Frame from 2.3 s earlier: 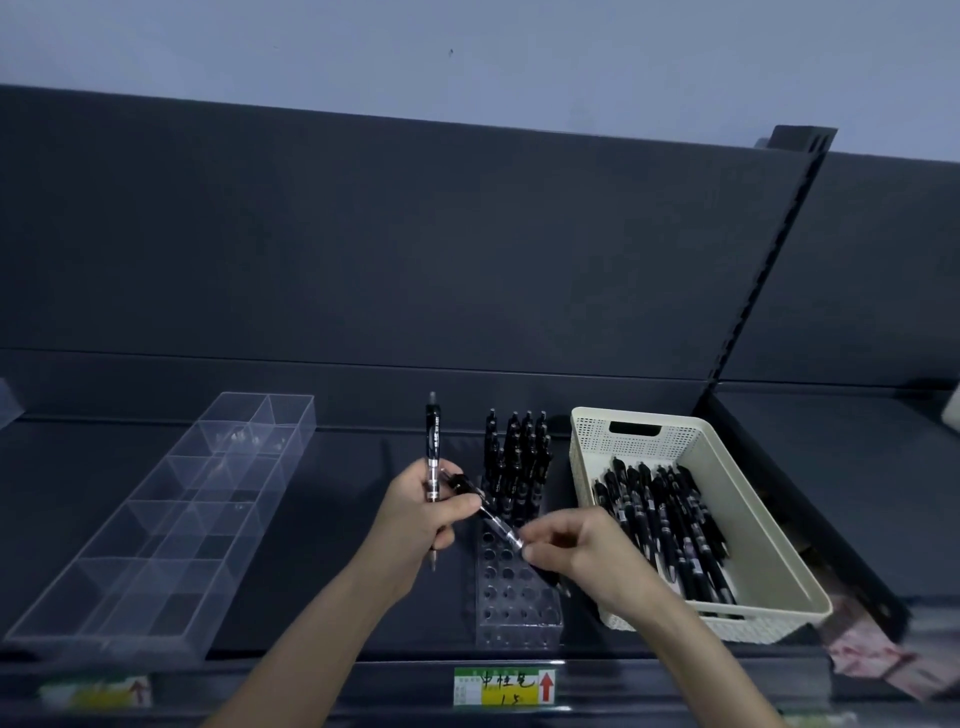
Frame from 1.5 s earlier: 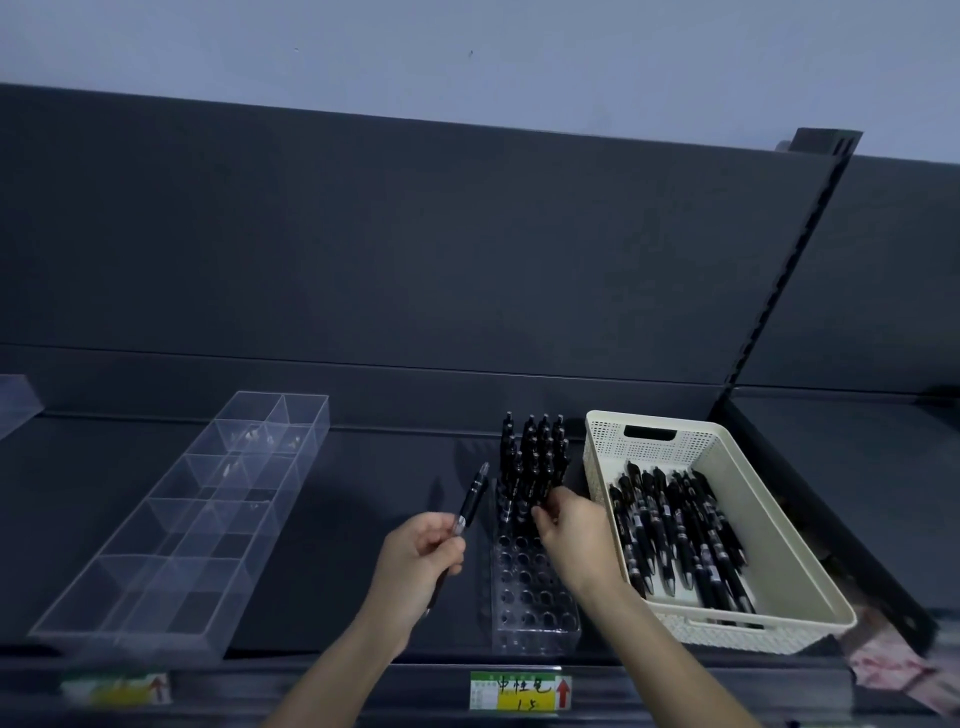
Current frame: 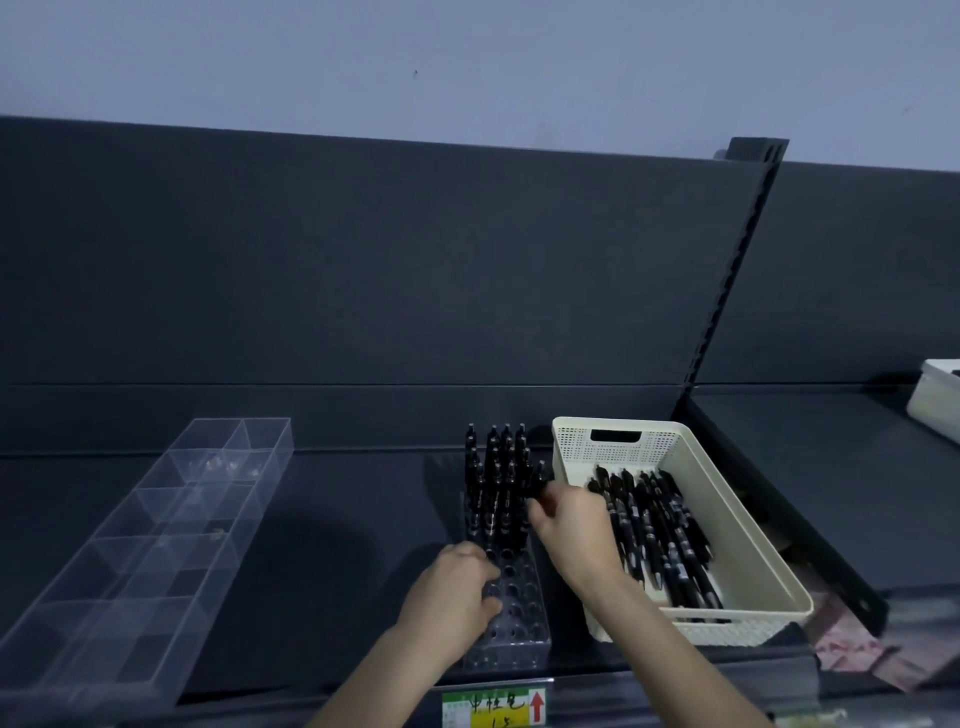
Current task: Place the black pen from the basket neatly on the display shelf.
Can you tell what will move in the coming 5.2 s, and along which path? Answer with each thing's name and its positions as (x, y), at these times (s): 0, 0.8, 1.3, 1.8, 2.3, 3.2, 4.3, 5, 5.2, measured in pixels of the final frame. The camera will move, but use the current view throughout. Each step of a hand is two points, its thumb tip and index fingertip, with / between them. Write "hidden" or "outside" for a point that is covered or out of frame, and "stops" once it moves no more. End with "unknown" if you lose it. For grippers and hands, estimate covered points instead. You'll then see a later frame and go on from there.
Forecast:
bunch of black pens: hidden hidden hidden (634, 506) (627, 444) (384, 493) (415, 508) (401, 485) (397, 506)
black gel pen: hidden hidden hidden hidden (700, 467) (521, 494) hidden hidden hidden
black gel pen: hidden hidden hidden hidden (681, 453) (418, 551) (445, 556) (474, 543) (499, 517)
left hand: (501, 582)/(503, 546) (536, 532)/(544, 508) (634, 522)/(626, 525) (642, 512)/(634, 520) (655, 461)/(658, 471) (416, 520)/(416, 521) (456, 550)/(441, 549) (444, 500)/(441, 503) (413, 492)/(433, 512)
right hand: (530, 490)/(540, 509) (602, 504)/(596, 489) (685, 534)/(690, 548) (689, 532)/(680, 536) (682, 481)/(684, 504) (504, 503)/(506, 504) (461, 508)/(461, 521) (484, 572)/(469, 562) (498, 549)/(489, 546)

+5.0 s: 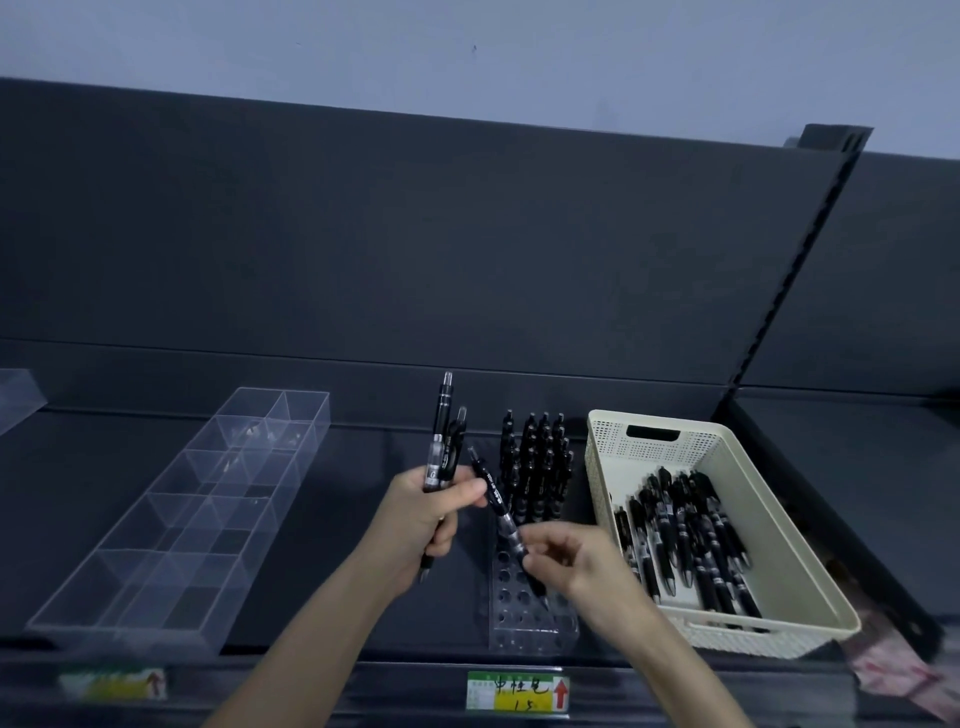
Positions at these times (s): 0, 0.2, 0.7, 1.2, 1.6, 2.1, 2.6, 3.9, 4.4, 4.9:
bunch of black pens: (439, 465) (434, 486) (430, 509) (438, 505) (445, 502) (513, 520) hidden hidden hidden hidden
black gel pen: (510, 528) (535, 505) (544, 494) (531, 514) (530, 510) hidden hidden hidden hidden hidden
black gel pen: hidden hidden hidden hidden hidden hidden (465, 515) (583, 498) (565, 506) hidden
left hand: (481, 484)/(478, 486) (450, 474)/(468, 495) (438, 528)/(455, 522) (448, 520)/(466, 512) (450, 524)/(473, 516) (518, 542)/(540, 552) (463, 537)/(481, 537) (540, 586)/(541, 550) (543, 588)/(542, 552) (622, 538)/(636, 527)
right hand: (518, 558)/(505, 547) (532, 537)/(525, 532) (531, 507)/(534, 498) (525, 521)/(523, 511) (522, 520)/(525, 514) (547, 505)/(556, 532) (546, 500)/(557, 514) (579, 487)/(592, 507) (558, 497)/(579, 510) (719, 525)/(706, 516)

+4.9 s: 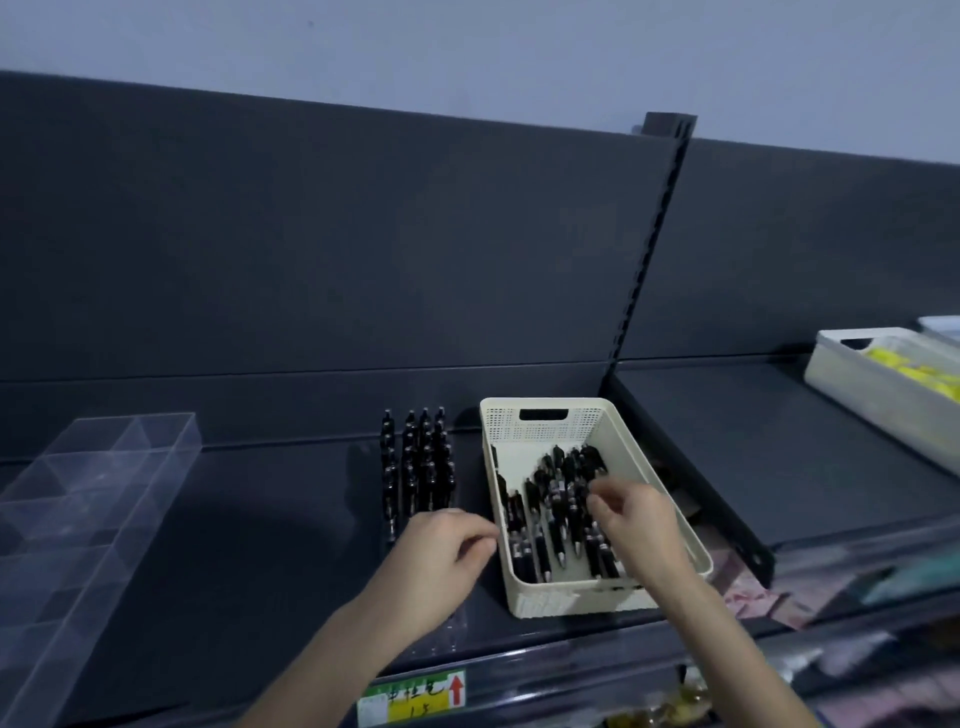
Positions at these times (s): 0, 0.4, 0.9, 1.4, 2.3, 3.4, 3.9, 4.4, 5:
bunch of black pens: hidden hidden (530, 522) (533, 522) (384, 472) (286, 561) (300, 566) (296, 556) (282, 577)
black gel pen: hidden hidden hidden (581, 451) (448, 527) (398, 532) (395, 532) hidden hidden
black gel pen: hidden hidden hidden hidden hidden hidden hidden (325, 568) (444, 504)
left hand: (495, 525)/(512, 511) (530, 521)/(524, 504) (548, 530)/(530, 513) (552, 488)/(524, 497) (417, 480)/(409, 497) (306, 562)/(303, 573) (320, 568)/(319, 578) (338, 557)/(320, 573) (308, 549)/(336, 553)
right hand: (592, 496)/(583, 489) (594, 503)/(602, 510) (579, 530)/(587, 529) (582, 465)/(587, 486) (415, 492)/(401, 526) (394, 541)/(400, 529) (390, 539)/(400, 528) (356, 565)/(353, 571) (431, 525)/(431, 533)

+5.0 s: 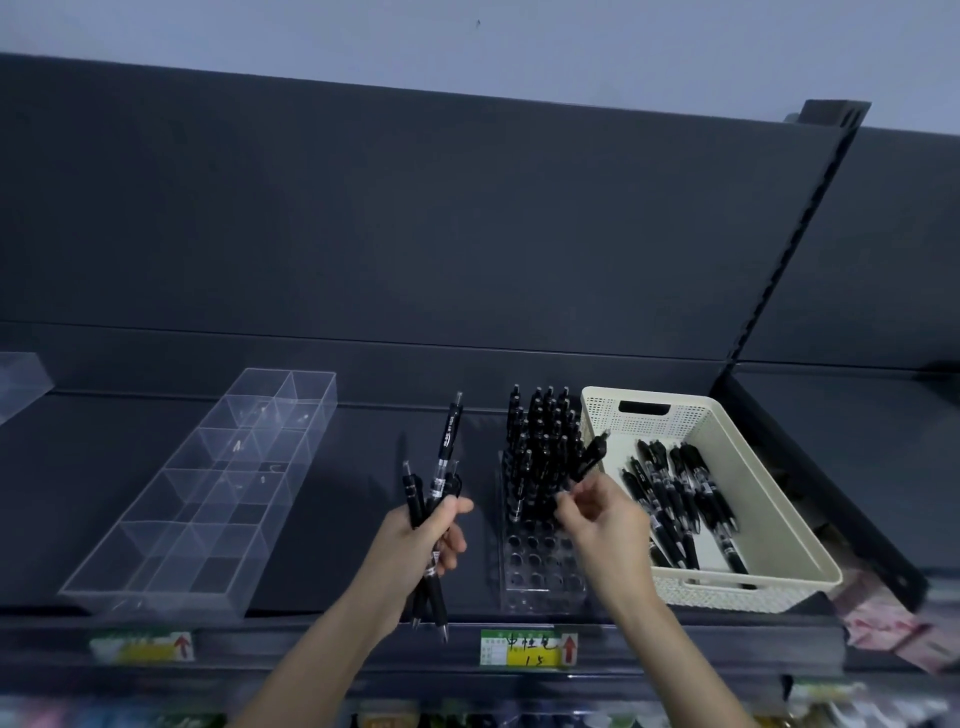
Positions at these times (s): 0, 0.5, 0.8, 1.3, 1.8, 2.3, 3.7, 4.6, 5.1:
bunch of black pens: (432, 518) (440, 524) (446, 520) (482, 520) (469, 522) (458, 528) hidden hidden hidden
black gel pen: (574, 476) (545, 502) (542, 500) hidden hidden hidden hidden hidden hidden
black gel pen: (442, 468) (452, 481) (457, 477) (515, 464) (596, 466) (567, 486) hidden hidden hidden
black gel pen: hidden hidden hidden hidden (490, 514) (482, 513) (599, 481) (581, 480) hidden
black gel pen: hidden hidden hidden hidden hidden hidden (461, 536) (479, 540) (498, 511)
left hand: (454, 497)/(477, 505) (461, 510)/(483, 513) (470, 503)/(491, 505) (511, 501)/(528, 538) (496, 522)/(498, 519) (481, 511)/(498, 501) (476, 489)/(481, 520) (484, 510)/(488, 506) (477, 495)/(496, 482)
right hand: (559, 494)/(563, 500) (534, 506)/(541, 505) (530, 503)/(540, 502) (533, 461)/(533, 469) (606, 453)/(599, 469) (559, 486)/(565, 505) (603, 467)/(621, 493) (576, 477)/(581, 482) (502, 535)/(494, 532)

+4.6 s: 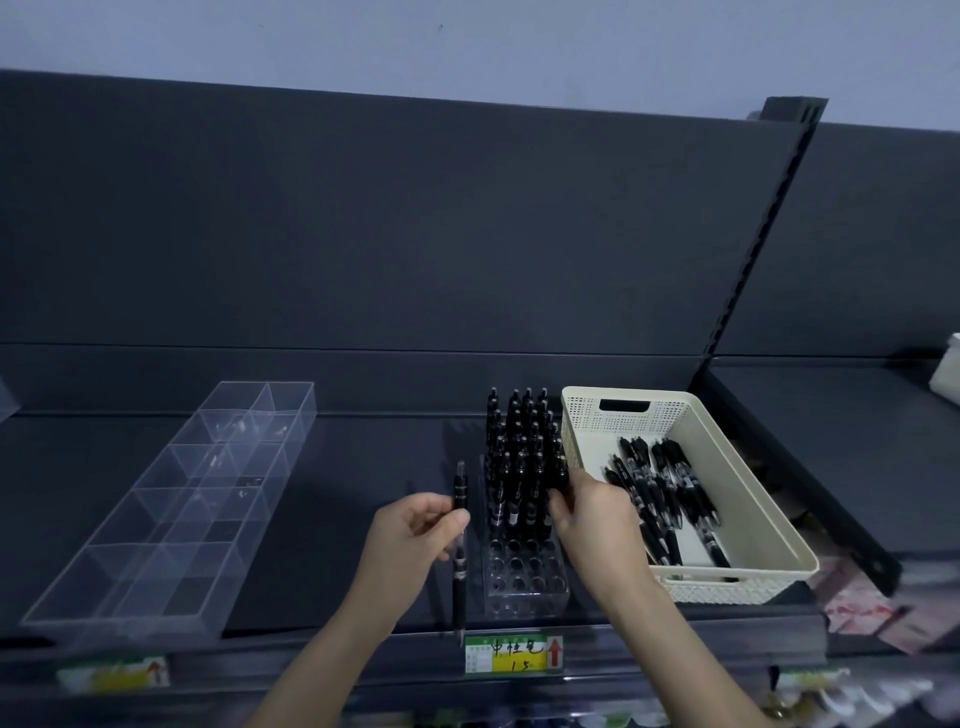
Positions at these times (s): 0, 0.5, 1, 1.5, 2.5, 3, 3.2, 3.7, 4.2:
black gel pen: (459, 546) (476, 516) (545, 490) (508, 523) hidden hidden hidden hidden hidden
bunch of black pens: hidden hidden hidden hidden hidden (636, 508) (627, 495) (627, 458) (637, 492)
bunch of black pens: hidden hidden hidden hidden hidden (650, 472) (666, 473) (745, 451) (690, 484)
left hand: (463, 516)/(467, 511) (455, 501)/(473, 487) (475, 540)/(485, 518) (495, 586)/(496, 559) (650, 499)/(636, 517) (661, 521)/(655, 515) (641, 502)/(637, 497) (628, 468)/(632, 475) (680, 519)/(669, 526)
right hand: (555, 478)/(562, 482) (481, 540)/(473, 538) (530, 513)/(538, 517) (492, 521)/(504, 510) (713, 505)/(717, 523) (640, 480)/(645, 480) (674, 477)/(665, 480) (727, 471)/(762, 479) (676, 520)/(724, 528)

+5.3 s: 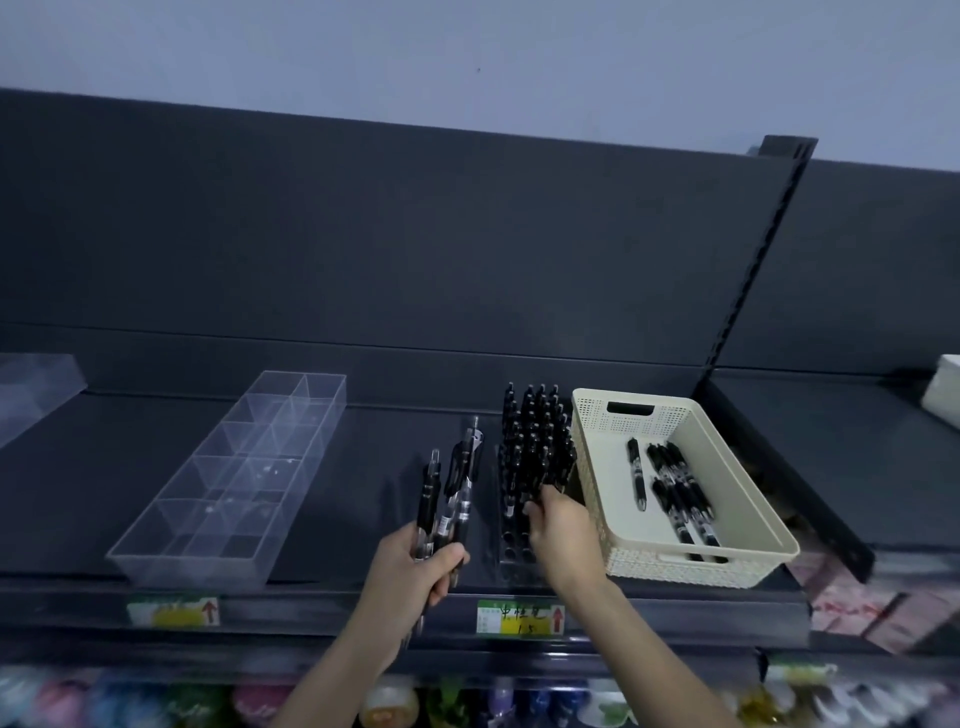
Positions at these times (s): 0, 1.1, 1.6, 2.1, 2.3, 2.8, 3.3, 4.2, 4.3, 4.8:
bunch of black pens: (446, 510) (479, 517) (448, 522) (451, 518) (460, 519) (497, 505) (484, 500) (464, 510) (466, 509) (483, 518)
black gel pen: hidden (504, 496) (485, 501) (487, 501) (496, 502) (545, 503) (601, 474) (571, 483) (570, 485) hidden
black gel pen: hidden hidden hidden hidden hidden hidden hidden (476, 504) (479, 503) (508, 508)
left hand: (459, 548)/(460, 559) (510, 538)/(512, 541) (472, 528)/(477, 522) (473, 521)/(484, 520) (483, 519)/(493, 517) (523, 513)/(535, 513) (502, 508)/(511, 522) (466, 514)/(479, 524) (468, 517)/(483, 525) (494, 521)/(509, 531)
right hand: (532, 497)/(537, 513) (543, 482)/(545, 501) (547, 487)/(551, 485) (550, 496)/(555, 492) (554, 492)/(558, 485) (538, 485)/(553, 516) (599, 462)/(598, 484) (567, 487)/(573, 500) (564, 489)/(572, 497) (504, 502)/(516, 526)

